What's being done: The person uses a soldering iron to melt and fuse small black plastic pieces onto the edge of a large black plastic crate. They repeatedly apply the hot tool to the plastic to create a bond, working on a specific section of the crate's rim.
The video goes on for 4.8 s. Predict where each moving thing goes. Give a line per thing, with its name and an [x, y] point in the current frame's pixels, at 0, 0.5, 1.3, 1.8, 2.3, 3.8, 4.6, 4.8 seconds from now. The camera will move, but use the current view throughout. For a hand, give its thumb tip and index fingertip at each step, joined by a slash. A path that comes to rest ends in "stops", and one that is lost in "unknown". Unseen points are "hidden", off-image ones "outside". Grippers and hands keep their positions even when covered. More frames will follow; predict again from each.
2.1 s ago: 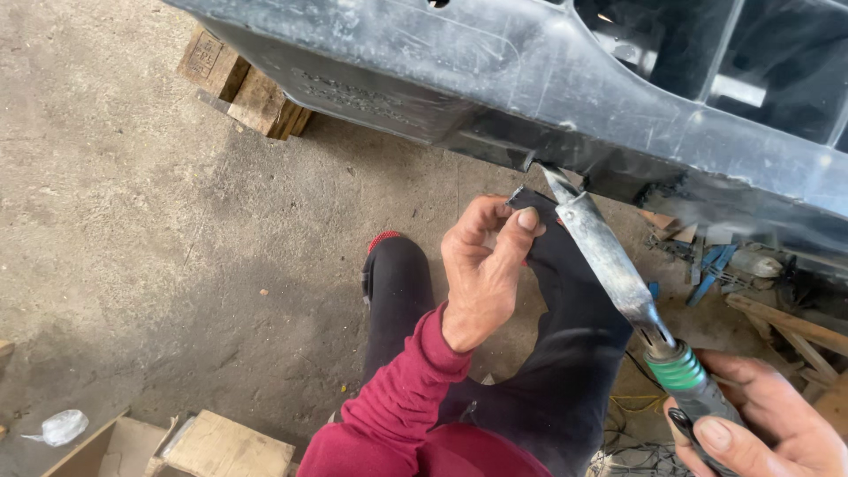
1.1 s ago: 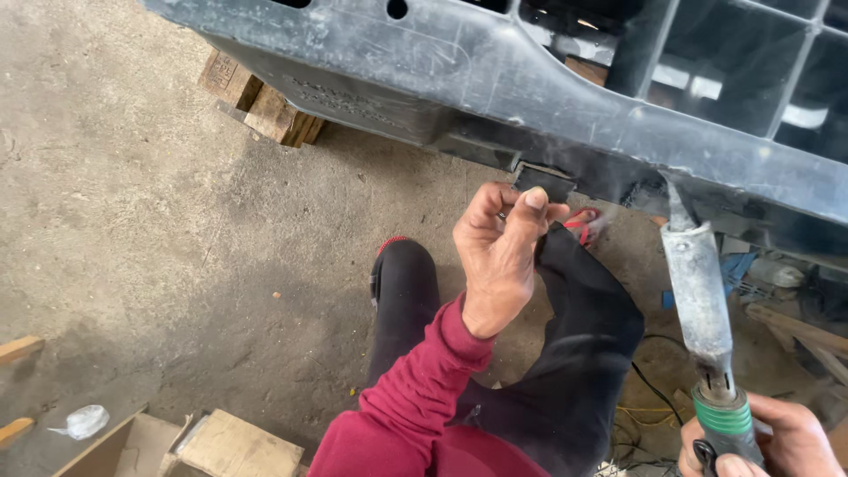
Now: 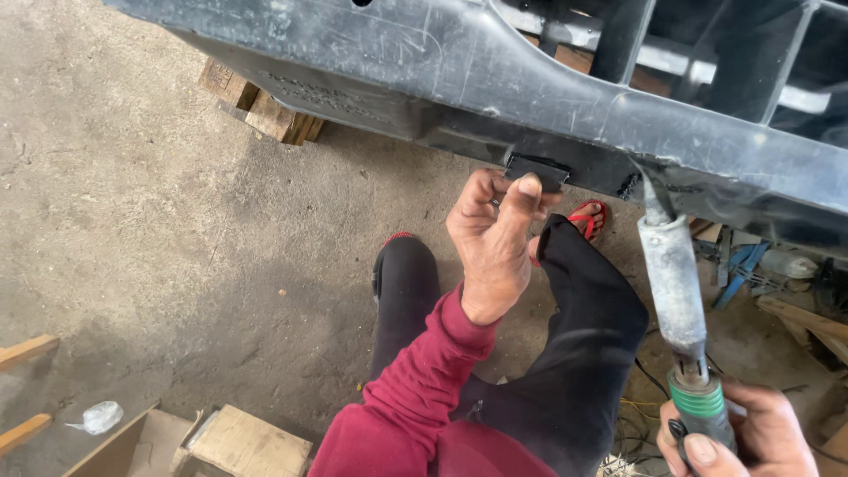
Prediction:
soldering iron with green and black handle: [681, 322] [644, 315] [703, 311] [700, 290] [716, 286] [647, 317] [602, 316] [601, 318]
left hand: [528, 184]/[524, 196] [521, 187]/[518, 198] [514, 189]/[510, 205] [515, 183]/[507, 200] [519, 185]/[508, 195] [516, 187]/[513, 196] [518, 187]/[518, 196] [526, 188]/[522, 200]
right hand: [691, 439]/[702, 401] [667, 413]/[707, 374] [752, 400]/[800, 356] [779, 397]/[825, 350] [820, 377]/[827, 372] [665, 409]/[701, 375] [607, 401]/[633, 364] [605, 400]/[630, 364]

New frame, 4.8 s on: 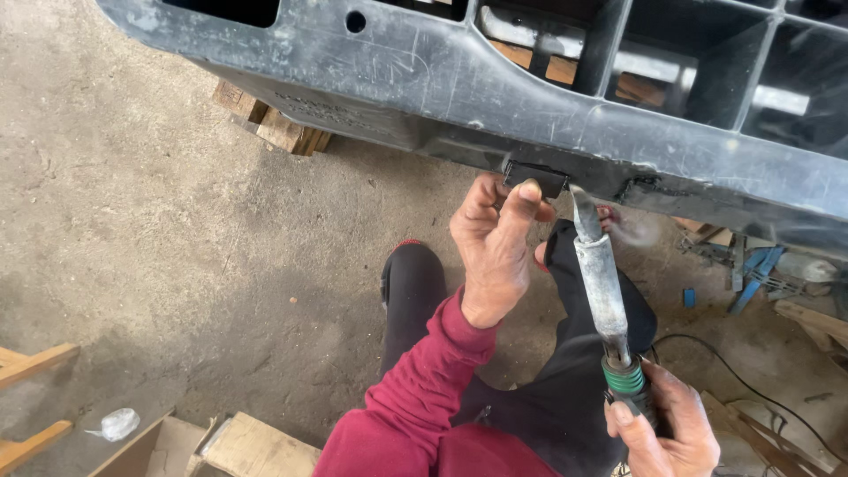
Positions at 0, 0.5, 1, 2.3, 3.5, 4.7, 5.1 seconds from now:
soldering iron with green and black handle: [611, 319] [614, 315] [601, 314] [614, 296] [624, 295] [613, 305] [612, 306]
left hand: [528, 189]/[525, 202] [512, 183]/[513, 189] [515, 187]/[511, 195] [514, 187]/[514, 189] [513, 187]/[515, 188] [517, 185]/[521, 180] [519, 185]/[524, 181]
right hand: [619, 403]/[643, 366] [618, 405]/[644, 366] [610, 404]/[633, 364] [627, 372]/[656, 322] [652, 370]/[680, 319] [628, 380]/[655, 337] [621, 382]/[649, 340]

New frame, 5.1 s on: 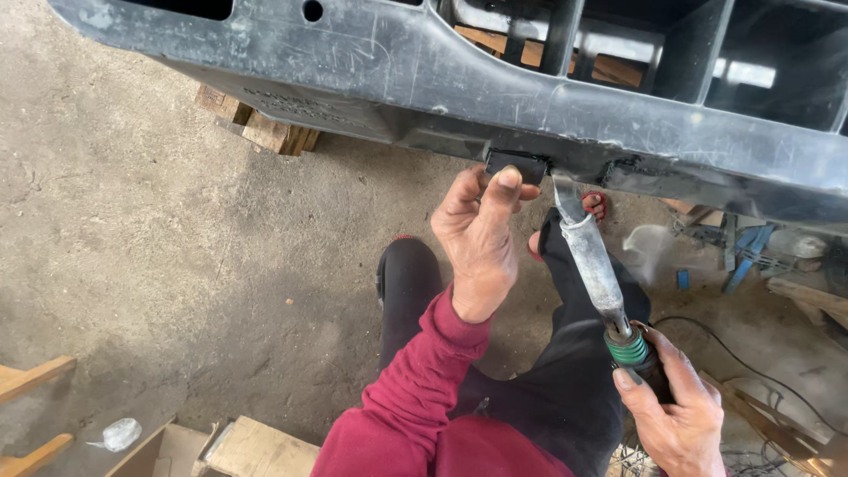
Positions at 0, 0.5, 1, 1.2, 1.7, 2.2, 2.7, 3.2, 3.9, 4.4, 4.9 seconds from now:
soldering iron with green and black handle: [608, 297] [606, 297] [607, 295] [599, 299] [593, 300] [590, 299] stops
left hand: [507, 177]/[513, 173] [507, 178]/[510, 193] [506, 180]/[506, 188] [506, 180]/[507, 183] [506, 179]/[507, 193] [509, 179]/[515, 185] [510, 181]/[515, 178] [508, 180]/[514, 178] [508, 181]/[513, 190] stops
right hand: [619, 373]/[645, 330] [616, 373]/[641, 329] [616, 375]/[639, 333] [611, 378]/[633, 335] [602, 380]/[622, 336] [595, 378]/[618, 334] [591, 377]/[616, 333] [590, 384]/[613, 342] [594, 387]/[615, 338] [593, 385]/[612, 337] [587, 376]/[606, 329]

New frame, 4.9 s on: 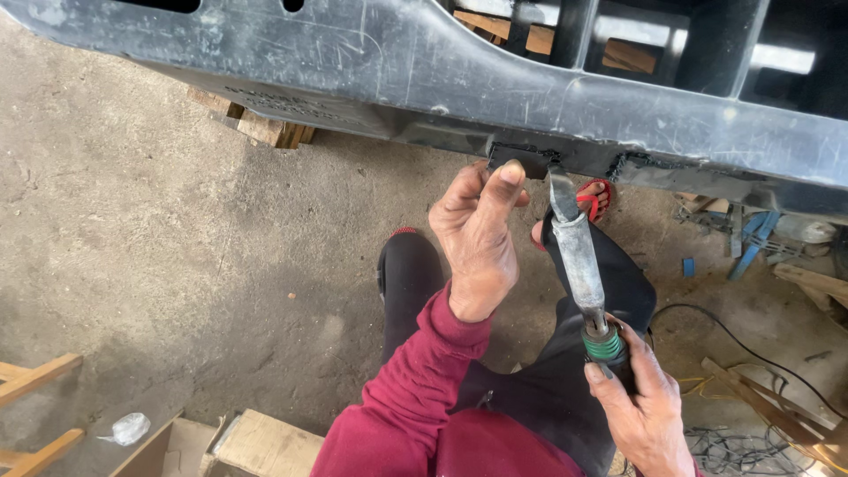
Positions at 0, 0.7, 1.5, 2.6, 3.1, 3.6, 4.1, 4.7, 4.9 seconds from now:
soldering iron with green and black handle: [588, 291] [652, 269] [681, 243] [710, 251] [696, 249] [695, 250] stops
right hand: [591, 368]/[609, 320] [692, 343]/[725, 296] [738, 314]/[758, 248] [761, 324]/[784, 269] [752, 325]/[768, 268] [756, 324]/[774, 270] [754, 319]/[778, 259] [749, 315]/[768, 258] [748, 329]/[767, 274]

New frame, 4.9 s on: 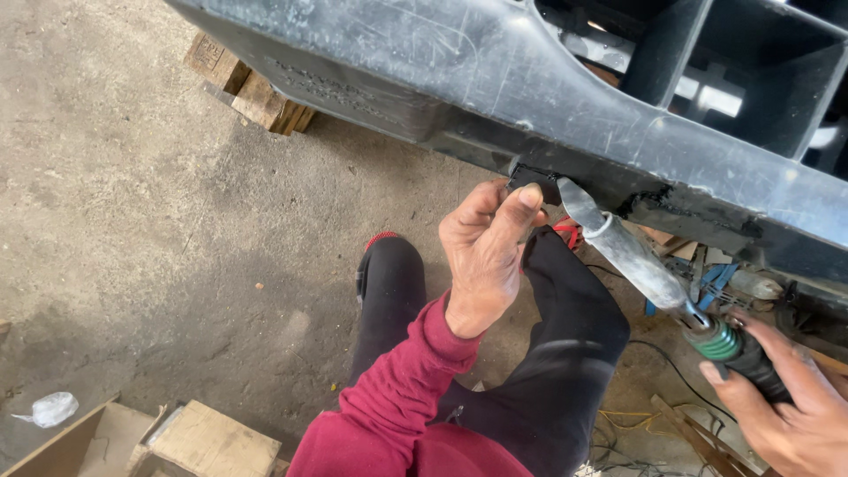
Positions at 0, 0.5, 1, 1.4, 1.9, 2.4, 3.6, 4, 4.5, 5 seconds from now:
soldering iron with green and black handle: [668, 291] [670, 304] [678, 304] [670, 286] [668, 282] [672, 283] [685, 289] [672, 287] stops
right hand: [710, 373]/[733, 325] [706, 383]/[725, 340] [712, 381]/[733, 335] [715, 364]/[735, 314] [713, 360]/[739, 307] [723, 362]/[753, 303] [728, 371]/[761, 313] [721, 369]/[749, 314] [721, 364]/[747, 309] [719, 360]/[746, 307]

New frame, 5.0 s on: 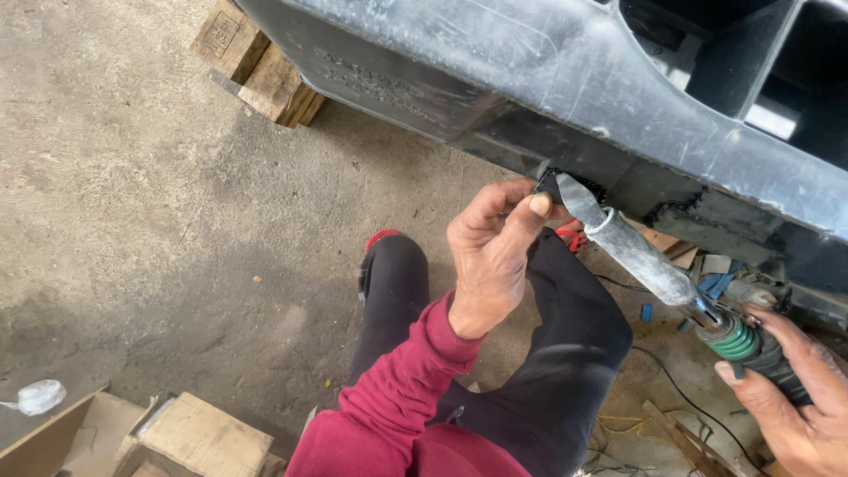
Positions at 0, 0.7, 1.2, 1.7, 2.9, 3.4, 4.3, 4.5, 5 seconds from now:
soldering iron with green and black handle: [678, 289] [681, 298] [681, 292] [678, 288] [664, 301] [660, 300] [645, 296] [640, 298] [645, 317]
small black plastic piece: [554, 187] [557, 185] [557, 186] [556, 184] [565, 187] [573, 189] [578, 194] [574, 193] [570, 193]
left hand: [538, 202]/[546, 194] [538, 203]/[544, 194] [536, 202]/[544, 192] [538, 201]/[543, 189] [550, 201]/[549, 199] [559, 202]/[556, 200] [562, 203]/[561, 206] [560, 203]/[557, 202] [549, 206]/[549, 197]
right hand: [723, 366]/[751, 314] [719, 379]/[741, 330] [725, 369]/[750, 315] [724, 362]/[756, 314] [708, 378]/[725, 333] [707, 375]/[737, 328] [686, 358]/[717, 317] [681, 369]/[708, 334] [676, 390]/[695, 347]

